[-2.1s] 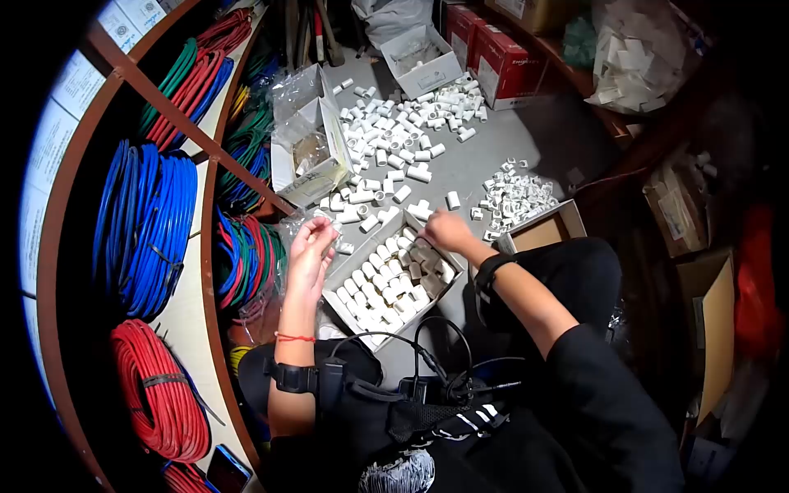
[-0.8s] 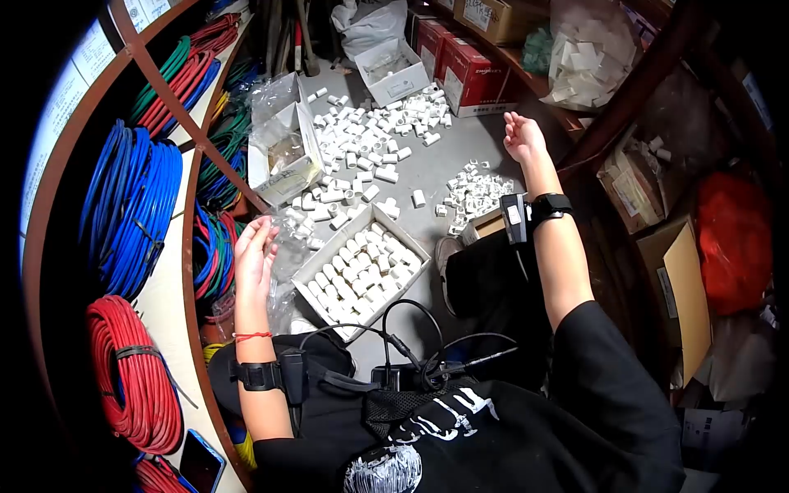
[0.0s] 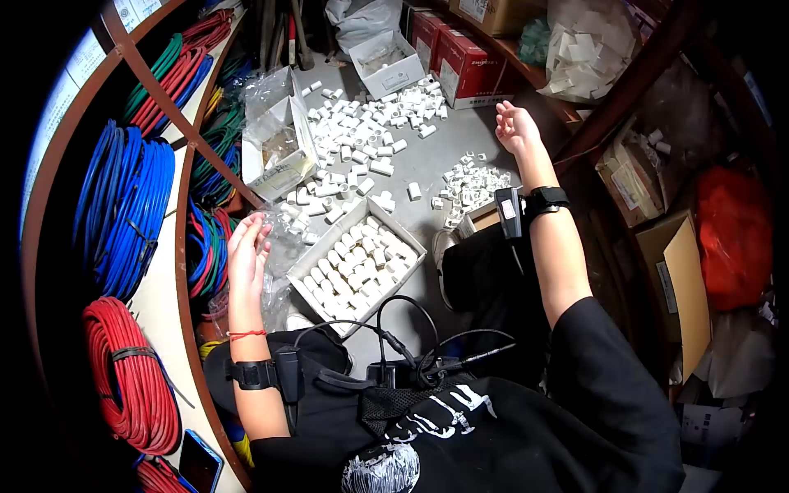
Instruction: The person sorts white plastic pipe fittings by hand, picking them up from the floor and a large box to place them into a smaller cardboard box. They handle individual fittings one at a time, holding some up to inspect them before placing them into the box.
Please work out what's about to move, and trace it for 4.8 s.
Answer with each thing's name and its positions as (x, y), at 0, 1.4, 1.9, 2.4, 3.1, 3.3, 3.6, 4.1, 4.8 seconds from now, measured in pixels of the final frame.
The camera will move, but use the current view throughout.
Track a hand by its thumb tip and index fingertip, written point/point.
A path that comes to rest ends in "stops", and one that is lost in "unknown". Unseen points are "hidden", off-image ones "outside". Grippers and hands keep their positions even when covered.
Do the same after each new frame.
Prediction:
left hand: (257, 218)/(260, 215) (259, 218)/(262, 216) (257, 219)/(261, 215) (239, 218)/(252, 220) (251, 238)/(246, 218) (249, 236)/(253, 220) (249, 224)/(255, 216) (258, 228)/(258, 211) (260, 228)/(259, 211)
right hand: (502, 112)/(502, 100) (504, 107)/(503, 104) (520, 114)/(522, 116) (529, 112)/(526, 120) (511, 113)/(513, 108) (514, 115)/(515, 109) (515, 116)/(516, 111) (514, 116)/(521, 116) (511, 114)/(515, 113)

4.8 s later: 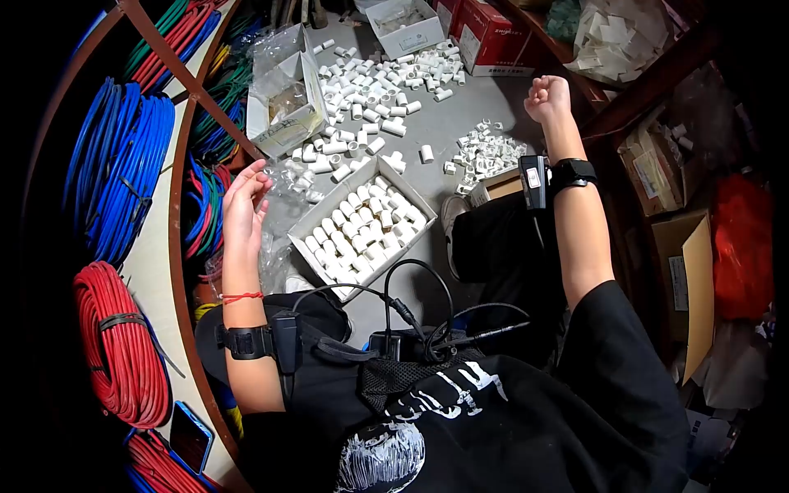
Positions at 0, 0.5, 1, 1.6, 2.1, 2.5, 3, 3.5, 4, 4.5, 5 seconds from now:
left hand: (261, 181)/(261, 163) (261, 188)/(260, 163) (262, 196)/(259, 166) (261, 197)/(258, 167) (260, 198)/(250, 180) (258, 199)/(252, 178) (258, 198)/(250, 178) (257, 199)/(250, 179) (258, 201)/(253, 177) (251, 182)/(251, 174) (251, 180)/(251, 171)

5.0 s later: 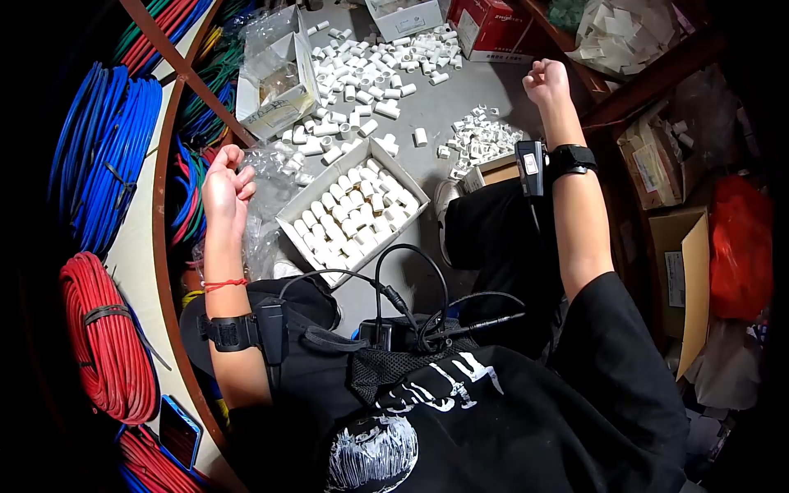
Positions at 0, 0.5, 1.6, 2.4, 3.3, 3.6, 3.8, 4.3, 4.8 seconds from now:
left hand: (236, 161)/(237, 151) (242, 174)/(242, 147) (246, 172)/(245, 152) (249, 149)/(251, 143) (241, 143)/(247, 144) (220, 142)/(229, 171) (210, 145)/(223, 180) (247, 150)/(242, 136) (232, 142)/(244, 143)
right hand: (538, 65)/(544, 61) (535, 65)/(541, 62) (534, 59)/(542, 66) (530, 41)/(527, 48) (519, 42)/(521, 42) (526, 42)/(518, 44) (546, 48)/(533, 59) (509, 50)/(513, 45) (510, 39)/(506, 40)

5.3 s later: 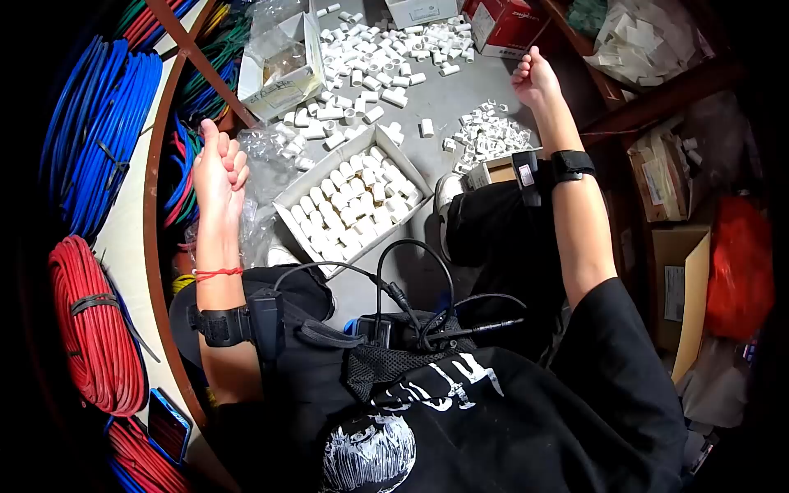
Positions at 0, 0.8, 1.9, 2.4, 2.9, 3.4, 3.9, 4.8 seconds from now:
left hand: (206, 121)/(220, 153) (246, 118)/(246, 113) (242, 121)/(250, 122) (237, 119)/(251, 129) (239, 116)/(237, 117) (245, 98)/(247, 107) (246, 100)/(250, 107) (240, 113)/(242, 117)
right hand: (534, 44)/(526, 56) (529, 33)/(528, 54) (510, 38)/(512, 37) (475, 71)/(472, 70) (400, 78)/(403, 83) (361, 85)/(352, 74) (351, 78)/(345, 69) (346, 77)/(350, 71)

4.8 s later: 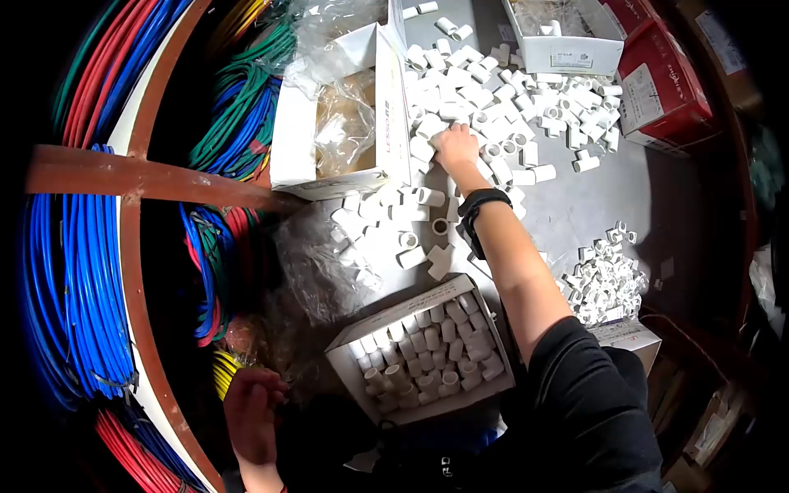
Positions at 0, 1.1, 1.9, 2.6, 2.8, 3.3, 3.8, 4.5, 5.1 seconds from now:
white cardboard box with plastic liner and handwriting: (341, 118) (341, 118) (341, 118) (341, 118) (341, 118) (341, 118) (341, 118) (341, 120) (422, 38)
white plastic pipe tee fitting: (449, 133) outside (428, 396) (407, 363) (404, 366) (402, 366) (407, 336) hidden hidden
left hand: (258, 385)/(264, 376) outside outside outside outside outside (299, 492)/(304, 477) (302, 431)/(305, 412) (350, 478)/(356, 463)
right hand: (442, 153)/(449, 140) outside (430, 407)/(441, 390) (407, 376)/(423, 365) (410, 381)/(419, 365) (413, 378)/(403, 373) (409, 340)/(408, 328) (365, 156)/(374, 162) (631, 106)/(539, 111)

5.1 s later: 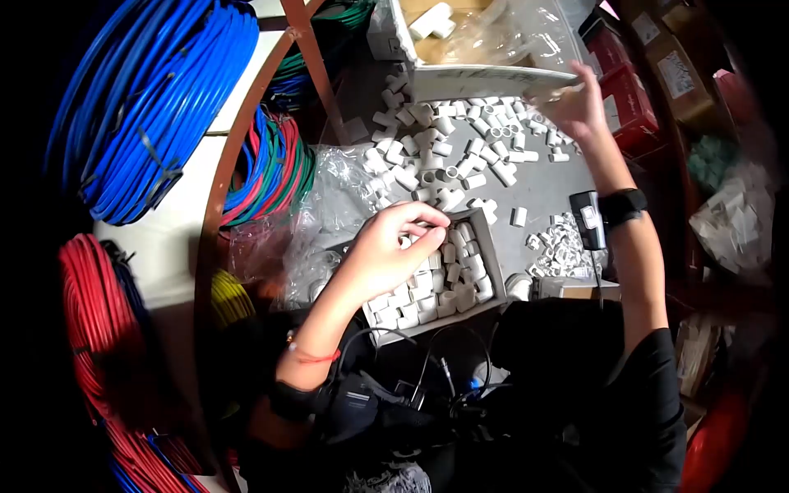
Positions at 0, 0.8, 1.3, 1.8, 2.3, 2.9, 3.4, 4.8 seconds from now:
white cardboard box with plastic liner and handwriting: (487, 39) (626, 192) (648, 209) (600, 148) (418, 80) (399, 93) stops
left hand: (440, 236)/(442, 227) (309, 156)/(321, 149) (307, 159)/(315, 146) (316, 164)/(328, 152) (318, 185)/(324, 185) (342, 173)/(327, 190) (353, 178)/(347, 183) (365, 197)/(363, 199)
right hand: (572, 63)/(540, 75) (671, 227)/(644, 230) (682, 233)/(656, 232) (641, 179)/(610, 185) (464, 96)/(457, 104) (444, 141)/(443, 139) (437, 141)/(442, 126) (395, 166)/(394, 161)

